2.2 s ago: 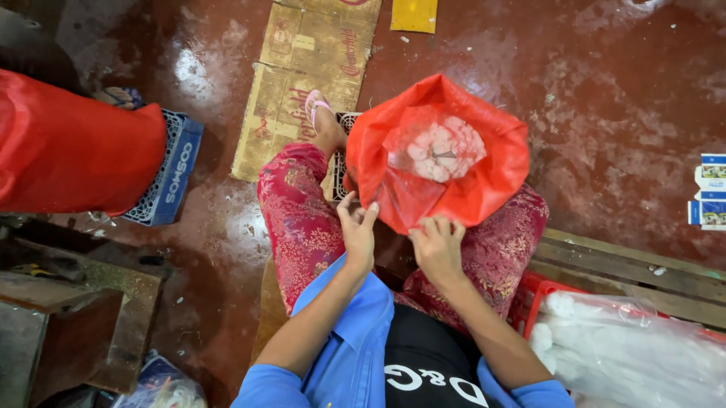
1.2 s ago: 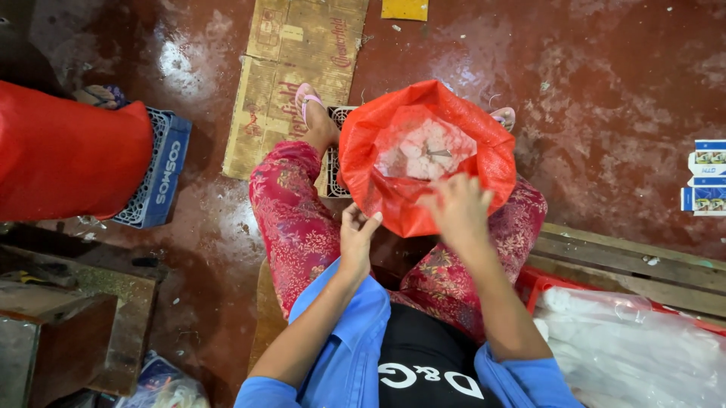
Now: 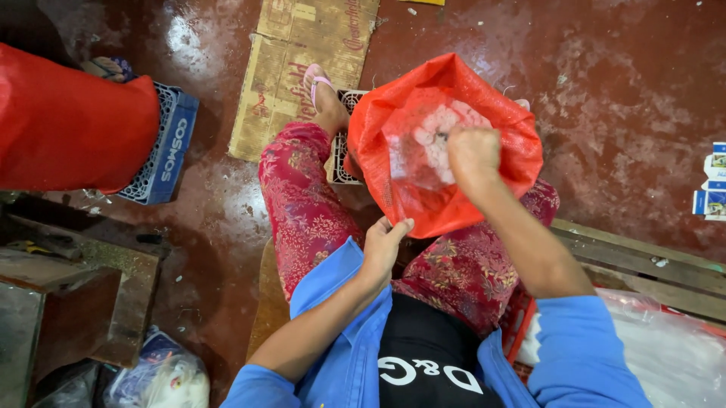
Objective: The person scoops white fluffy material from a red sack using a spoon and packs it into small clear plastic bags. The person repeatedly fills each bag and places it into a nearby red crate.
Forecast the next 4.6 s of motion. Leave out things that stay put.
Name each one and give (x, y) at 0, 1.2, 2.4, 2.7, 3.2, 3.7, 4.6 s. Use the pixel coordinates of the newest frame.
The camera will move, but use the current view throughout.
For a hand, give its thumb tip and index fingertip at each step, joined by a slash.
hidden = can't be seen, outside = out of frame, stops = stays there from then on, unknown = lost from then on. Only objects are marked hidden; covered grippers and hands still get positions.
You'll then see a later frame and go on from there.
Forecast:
left hand: (414, 219)/(410, 219) (407, 243)/(398, 252) (416, 234)/(412, 233) (408, 225)/(395, 227) (414, 113)/(395, 86) (404, 72)/(395, 52) (389, 199)/(399, 174)
right hand: (460, 140)/(461, 142) (432, 188)/(420, 182) (459, 155)/(459, 154) (468, 150)/(470, 136) (503, 139)/(518, 126) (525, 104)/(542, 89) (501, 203)/(502, 205)

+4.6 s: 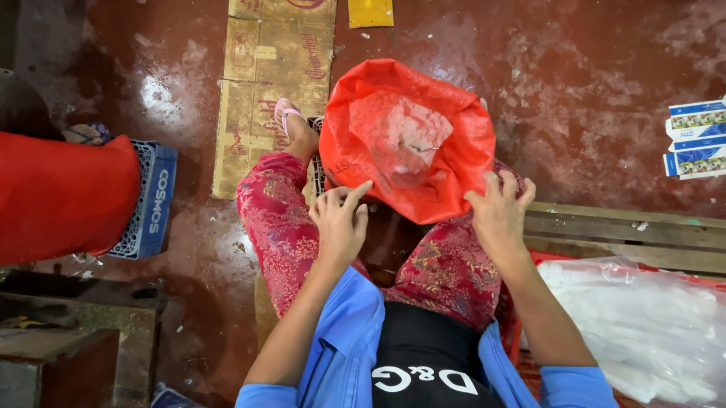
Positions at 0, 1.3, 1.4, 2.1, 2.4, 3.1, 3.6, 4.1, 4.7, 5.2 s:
red woven sack of white material: (408, 141) (401, 146) (402, 147) (406, 129) (406, 130) (404, 138) (396, 149) (395, 150) (403, 145) (402, 148)
left hand: (363, 210)/(367, 185) (378, 208)/(383, 180) (379, 225)/(387, 183) (368, 189)/(368, 181) (343, 181)/(316, 181) (352, 184)/(341, 174) (340, 197)/(324, 177) (404, 217)/(403, 172) (409, 198)/(422, 187) (404, 208)/(418, 197)
right hand: (470, 196)/(472, 198) (457, 209)/(446, 187) (455, 217)/(445, 183) (456, 192)/(469, 173) (496, 181)/(491, 174) (471, 182)/(468, 168) (460, 195)/(467, 182) (465, 201)/(453, 172) (462, 172)/(465, 175) (453, 148)/(459, 125)

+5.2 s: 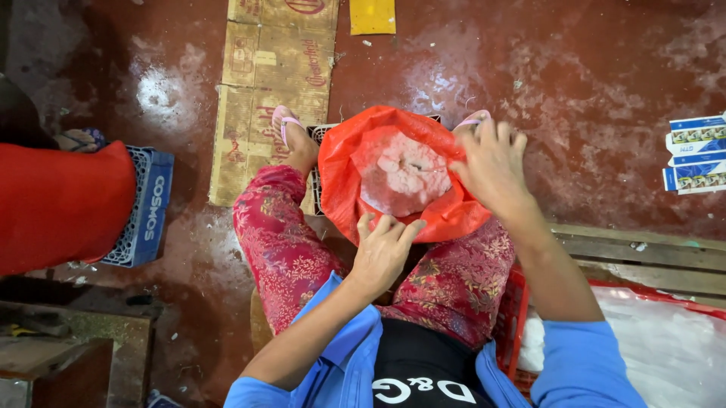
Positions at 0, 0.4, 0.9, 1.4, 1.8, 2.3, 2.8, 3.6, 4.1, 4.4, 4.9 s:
red woven sack of white material: (403, 172) (404, 165) (407, 173) (405, 175) (405, 175) (405, 175) (406, 165) (420, 168) (418, 162) stops
left hand: (404, 237)/(419, 226) (412, 248)/(419, 220) (335, 188)/(309, 167) (342, 190)/(305, 166) (364, 190)/(355, 164) (328, 202)/(291, 198) (346, 193)/(336, 187) (378, 108)/(374, 96) (326, 132)/(304, 117) (338, 198)/(353, 187) (345, 191)/(354, 184)
right hand: (455, 172)/(461, 149) (469, 115)/(472, 103) (425, 230)/(428, 216) (472, 187)/(469, 203) (547, 162)/(556, 165) (513, 200)/(531, 181) (480, 181)/(492, 168) (498, 144)/(502, 126) (530, 185)/(517, 169) (452, 219)/(462, 191) (467, 213)/(471, 198)

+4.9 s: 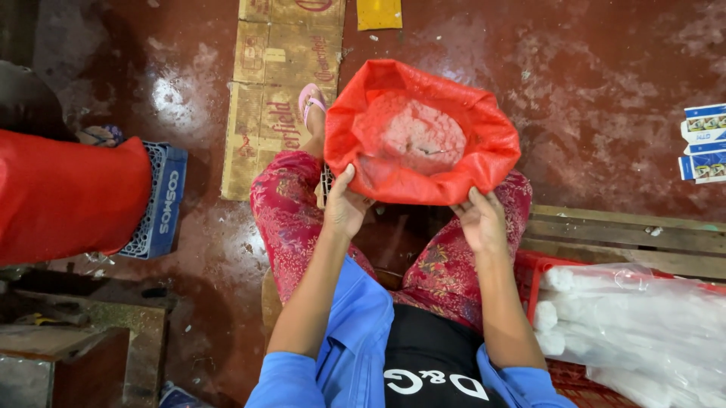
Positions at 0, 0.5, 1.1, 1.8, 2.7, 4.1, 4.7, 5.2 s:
red woven sack of white material: (420, 134) (415, 131) (411, 134) (413, 146) (416, 144) (370, 147) stops
small clear plastic bag: hidden hidden hidden hidden hidden (532, 239) (520, 238) (513, 236)
left hand: (351, 165)/(360, 161) (345, 166)/(349, 158) (330, 176)/(299, 160) (402, 218)/(415, 212) (360, 158)/(343, 116) (520, 253)/(525, 244) (518, 250)/(521, 241) (515, 250)/(519, 241)
right hand: (472, 188)/(476, 173) (477, 193)/(477, 182) (484, 195)/(525, 167) (469, 208)/(466, 210) (486, 84)/(495, 75) (528, 253)/(535, 236) (504, 246)/(508, 226) (501, 252)/(497, 247)

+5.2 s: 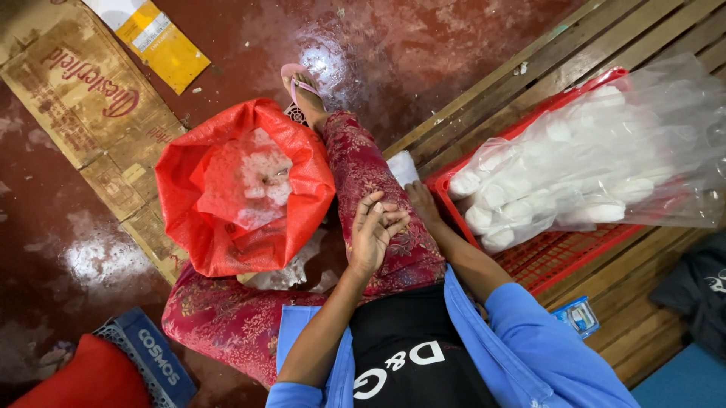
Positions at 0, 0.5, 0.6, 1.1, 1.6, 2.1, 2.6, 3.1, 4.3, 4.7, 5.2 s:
small clear plastic bag: (403, 170) (417, 196) (419, 201) (274, 200) (242, 230) (236, 252) (230, 259) (246, 263) (176, 206) (191, 218) (147, 222)
left hand: (377, 206)/(379, 192) (375, 206)/(378, 193) (372, 209)/(375, 196) (239, 248)/(291, 207) (164, 225)/(136, 199) (152, 230)/(103, 209) (175, 214)/(133, 195) (195, 207)/(199, 212) (183, 234)/(174, 211) (163, 234)/(164, 218) (133, 241)/(115, 209)
right hand: (404, 191)/(399, 189) (439, 228)/(441, 225) (452, 227)/(455, 225) (306, 284)/(321, 279) (319, 256)/(316, 248) (314, 285)/(310, 280) (267, 250)/(261, 229) (217, 203)/(215, 200) (220, 206)/(207, 198) (208, 221)/(215, 217) (252, 187)/(260, 183)

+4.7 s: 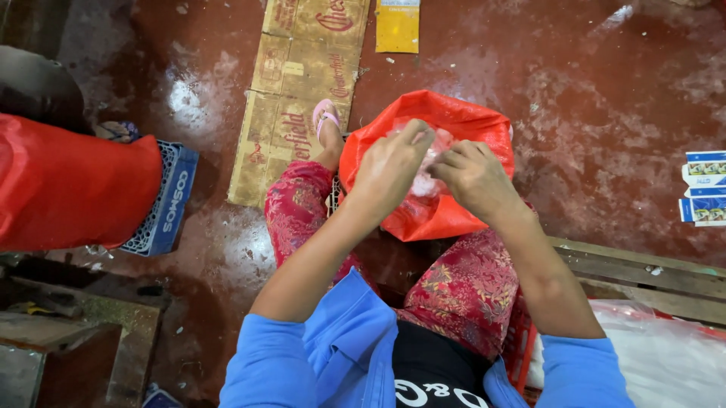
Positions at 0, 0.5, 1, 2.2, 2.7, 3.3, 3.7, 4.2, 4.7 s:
metal spoon: hidden (440, 176) (440, 167) (451, 156) (430, 182) (446, 182) (469, 184) (463, 170) (442, 150)
small clear plastic bag: (431, 159) (420, 136) (423, 132) (415, 136) (415, 132) (427, 139) (428, 159) (437, 163) (429, 170)
left hand: (410, 152)/(427, 143) (399, 138)/(420, 111) (392, 141)/(419, 104) (386, 142)/(409, 108) (385, 141)/(407, 109) (408, 126)/(425, 113) (417, 148)/(429, 139) (423, 180)/(443, 151) (408, 171)/(427, 144)
right hand: (435, 171)/(438, 172) (447, 173)/(452, 175) (452, 178)/(459, 169) (468, 169)/(470, 166) (436, 191)/(432, 190) (468, 188)/(461, 186) (493, 193)/(489, 190) (488, 177)/(486, 173) (463, 160)/(462, 163)

